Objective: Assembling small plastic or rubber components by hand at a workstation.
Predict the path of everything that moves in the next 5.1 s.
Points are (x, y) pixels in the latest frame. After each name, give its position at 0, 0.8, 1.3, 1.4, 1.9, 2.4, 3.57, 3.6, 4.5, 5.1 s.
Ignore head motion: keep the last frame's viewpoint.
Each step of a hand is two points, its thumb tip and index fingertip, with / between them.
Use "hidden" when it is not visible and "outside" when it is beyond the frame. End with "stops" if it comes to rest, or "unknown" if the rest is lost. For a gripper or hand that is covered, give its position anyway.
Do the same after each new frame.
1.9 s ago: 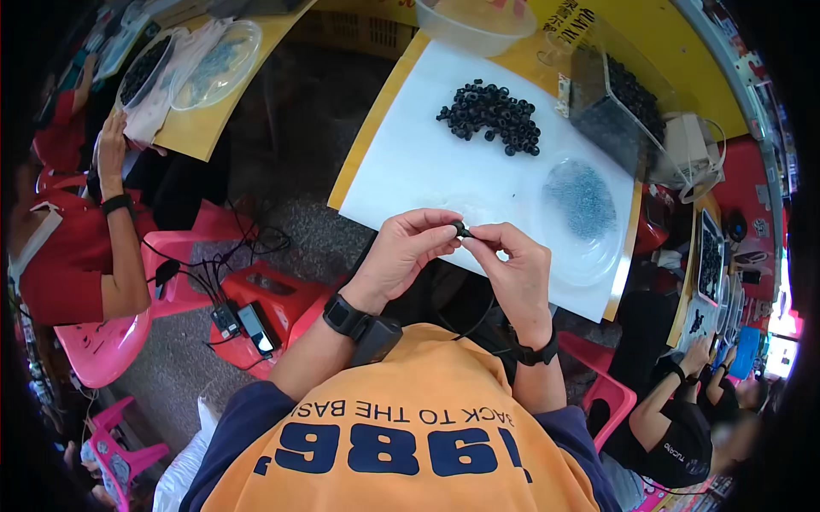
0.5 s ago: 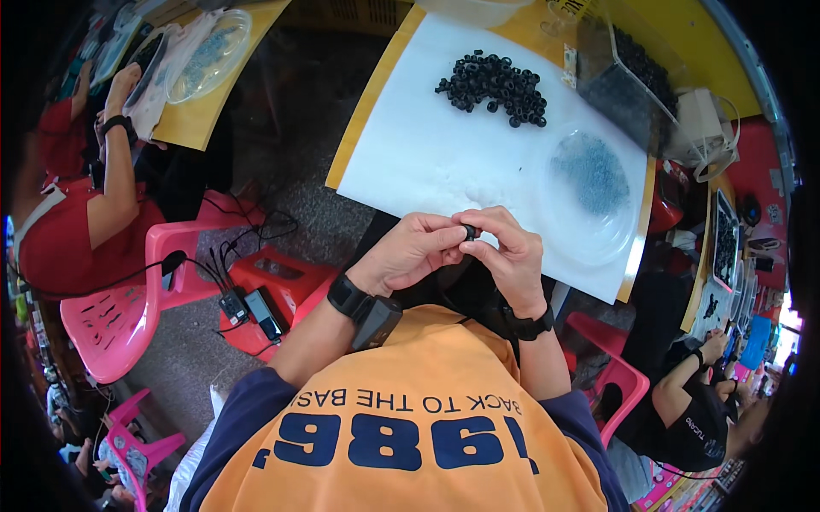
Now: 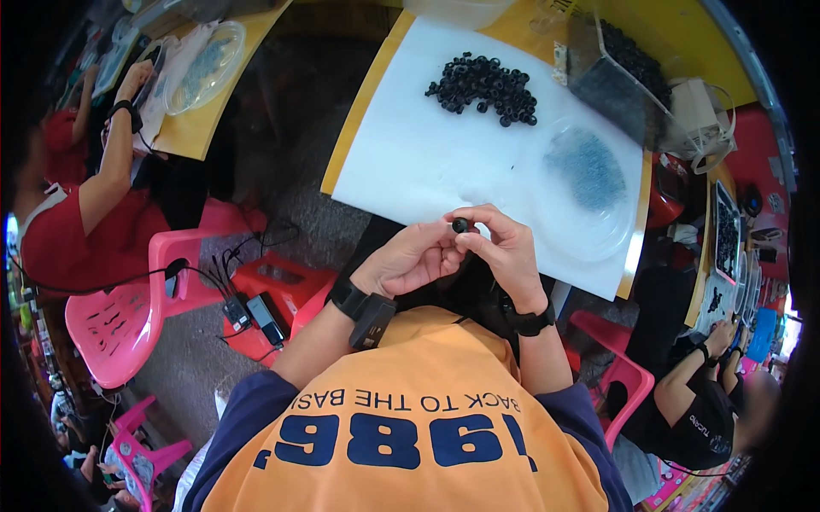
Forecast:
black plastic cap: hidden (505, 120) (493, 137) (493, 137) (453, 196) (451, 221) (448, 220) (448, 221) (433, 236) (425, 229)
tiny clear lens: hidden hidden hidden hidden hidden hidden hidden hidden (467, 225) (422, 231)
left hand: (440, 217)/(467, 233) (439, 224)/(458, 231) (446, 207)/(467, 213) (445, 198)/(465, 203) (437, 196)/(448, 188) (447, 206)/(454, 204) (436, 212)/(448, 207) (436, 212)/(447, 207) (420, 236)/(434, 223) (415, 227)/(426, 212)
right hand: (461, 238)/(456, 218) (508, 123)/(512, 104) (513, 133)/(509, 128) (513, 135)/(509, 129) (466, 206)/(461, 189) (567, 206)/(570, 192) (548, 190)/(546, 184) (544, 187)/(543, 181) (477, 232)/(473, 222) (429, 245)/(429, 228)

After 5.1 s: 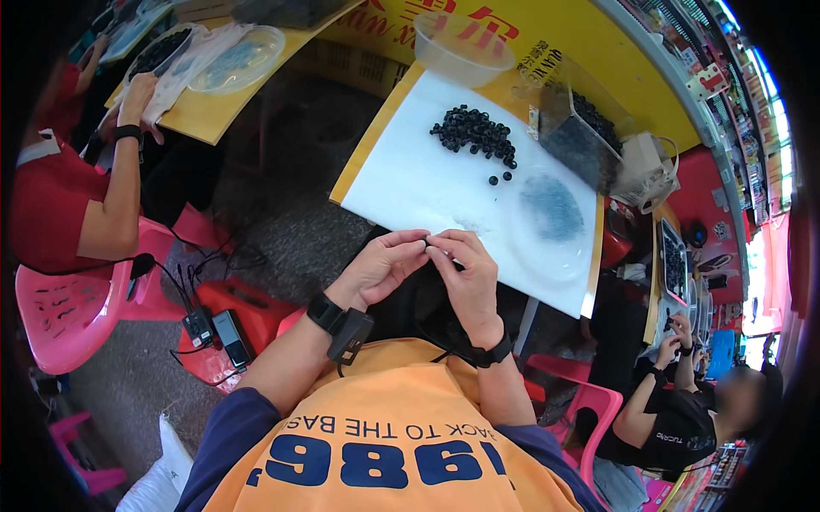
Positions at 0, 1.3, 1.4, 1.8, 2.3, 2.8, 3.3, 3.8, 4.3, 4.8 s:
black plastic cap: (427, 242) (429, 235) (429, 236) (430, 238) (431, 240) (431, 246) (433, 250) (436, 256) (435, 259) (446, 252)
small black retaining ring: hidden (463, 224) (452, 234) (437, 240) (434, 245) hidden hidden hidden hidden hidden
left hand: (416, 241)/(425, 231) (416, 236)/(426, 225) (415, 237)/(424, 227) (416, 239)/(426, 228) (418, 240)/(428, 229) (426, 243)/(432, 228) (425, 245)/(430, 240) (425, 249)/(435, 258) (425, 249)/(433, 261) (439, 271)/(443, 234)
right hand: (434, 252)/(435, 237) (469, 228)/(463, 216) (460, 237)/(453, 226) (444, 245)/(442, 234) (438, 253)/(441, 246) (436, 260)/(441, 253) (435, 261)/(439, 239) (431, 270)/(432, 245) (427, 271)/(429, 243) (442, 265)/(441, 236)

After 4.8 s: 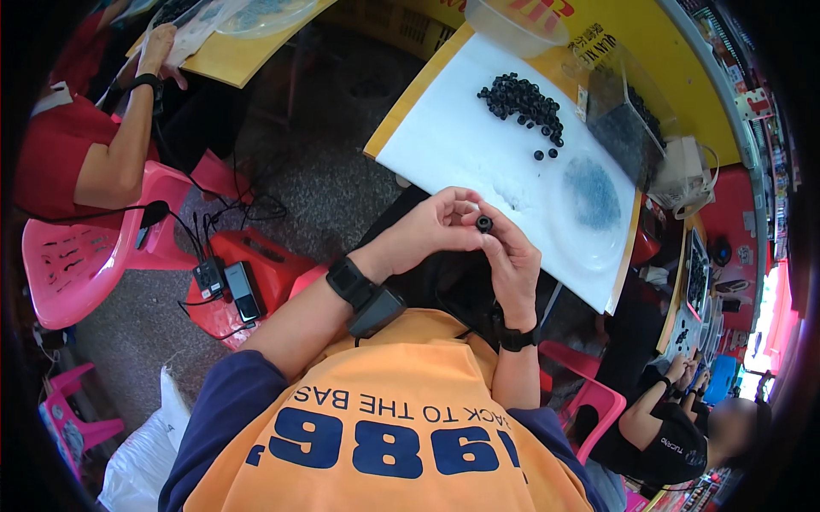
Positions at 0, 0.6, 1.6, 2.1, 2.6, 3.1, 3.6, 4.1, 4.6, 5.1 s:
black plastic cap: (484, 223) (460, 233) (483, 217) (474, 225) (477, 225) (484, 217) (460, 231) (454, 229) (516, 216) hidden
left hand: (476, 242)/(483, 203) (485, 265)/(498, 237) (467, 206)/(474, 218) (462, 211)/(467, 223) (468, 213)/(471, 225) (479, 221)/(475, 212) (490, 261)/(491, 231) (485, 246)/(483, 237) (445, 176)/(476, 195) (453, 182)/(476, 208)
right hand: (479, 235)/(482, 204) (459, 247)/(455, 219) (479, 228)/(484, 203) (468, 236)/(472, 206) (470, 233)/(469, 210) (482, 225)/(480, 200) (460, 243)/(455, 218) (455, 237)/(450, 216) (529, 203)/(509, 206) (589, 120)/(579, 122)

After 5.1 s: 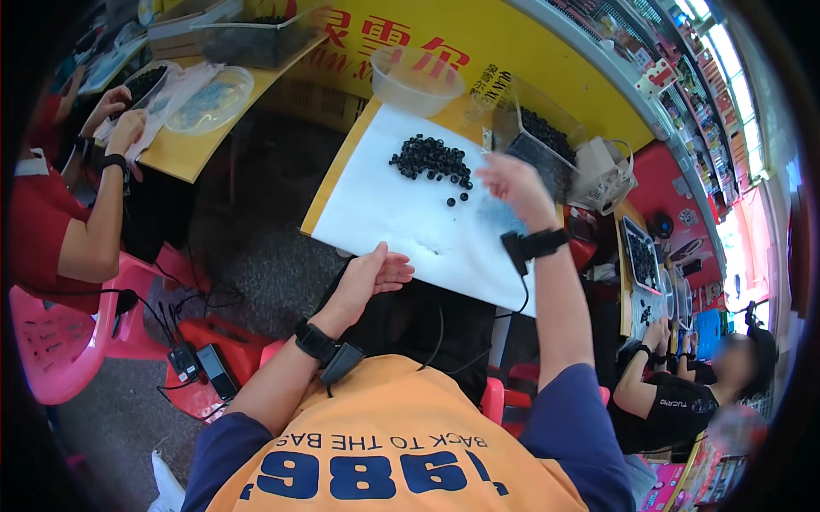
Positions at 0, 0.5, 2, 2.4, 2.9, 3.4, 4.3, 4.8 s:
black plastic cap: (451, 201) (416, 234) (408, 268) (408, 266) (396, 259) (388, 245) (398, 260) (399, 260)
small black retaining ring: hidden hidden hidden hidden hidden (451, 177) (416, 260) (408, 264)
tiny clear lens: hidden hidden (452, 256) (415, 264) hidden hidden hidden hidden
left hand: (382, 244)/(406, 262) (389, 252)/(395, 253) (398, 269)/(407, 256) (398, 268)/(406, 256) (387, 261)/(392, 248) (380, 249)/(385, 238) (387, 260)/(394, 250) (388, 262)/(395, 251)
right hand: (494, 160)/(486, 164) (414, 244)/(412, 224) (459, 263)/(456, 255) (422, 270)/(423, 263) (407, 274)/(406, 256) (447, 180)/(449, 173) (418, 268)/(419, 256) (414, 272)/(414, 258)

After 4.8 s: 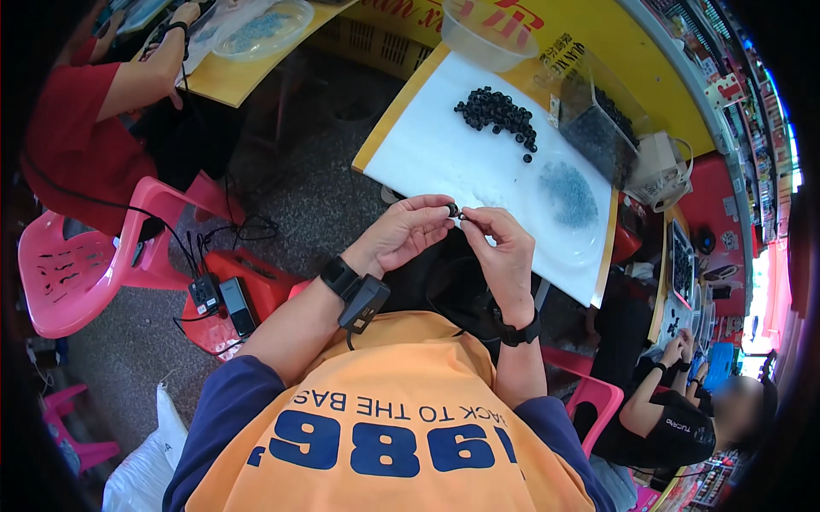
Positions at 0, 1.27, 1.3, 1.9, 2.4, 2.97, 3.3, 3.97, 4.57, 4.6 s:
black plastic cap: (452, 210) (455, 230) (455, 230) (455, 231) (456, 232) (455, 237) (465, 230) (444, 229) (463, 226) (475, 219)
left hand: (439, 210)/(448, 200) (446, 222)/(453, 222) (445, 222)/(453, 223) (448, 225)/(451, 230) (450, 225)/(451, 232) (449, 228)/(451, 236) (450, 224)/(453, 231) (469, 261)/(472, 231) (458, 230)/(473, 196) (453, 217)/(470, 192)
right hand: (467, 225)/(469, 210) (454, 244)/(452, 215) (454, 244)/(452, 216) (451, 242)/(448, 222) (453, 245)/(451, 224) (448, 247)/(447, 224) (461, 241)/(459, 219) (441, 246)/(439, 222) (466, 236)/(459, 216) (475, 233)/(465, 213)

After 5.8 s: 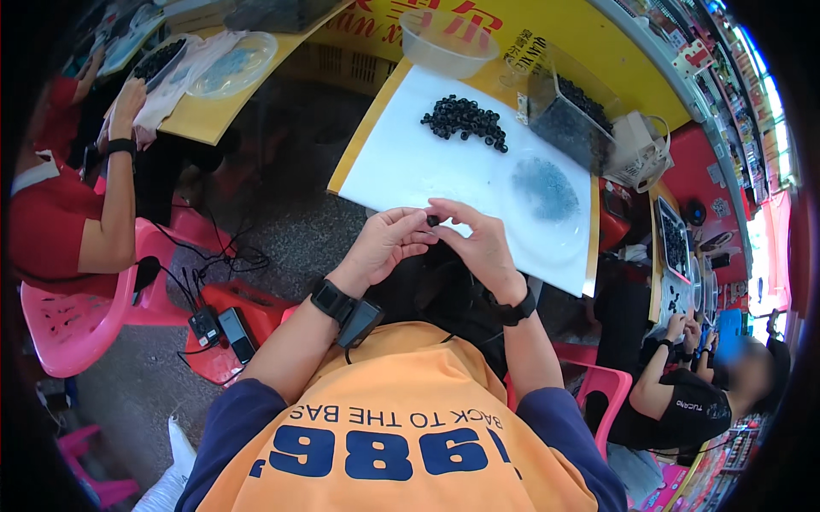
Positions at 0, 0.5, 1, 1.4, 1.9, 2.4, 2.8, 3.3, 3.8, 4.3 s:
black plastic cap: (432, 220) (427, 235) (422, 229) (420, 221) (426, 219) (416, 211) (414, 206) (411, 202) (415, 206) (417, 212)
small black retaining ring: hidden hidden hidden hidden hidden hidden hidden (443, 149) (449, 193) (431, 212)
tiny clear lens: hidden hidden hidden (512, 155) (429, 213) hidden hidden hidden hidden hidden
left hand: (416, 213)/(429, 215) (420, 234)/(428, 226) (413, 227)/(423, 220) (410, 220)/(419, 212) (414, 220)/(423, 210) (408, 214)/(415, 202) (406, 210)/(414, 196) (402, 206)/(408, 195) (404, 209)/(412, 197) (407, 213)/(413, 203)
right hand: (439, 230)/(435, 201) (525, 182)/(523, 179) (518, 164)/(523, 164) (517, 158)/(516, 156) (437, 218)/(436, 208) (425, 224)/(423, 205) (438, 121)/(433, 115) (446, 152)/(444, 147) (453, 197)/(447, 185) (436, 220)/(435, 208)

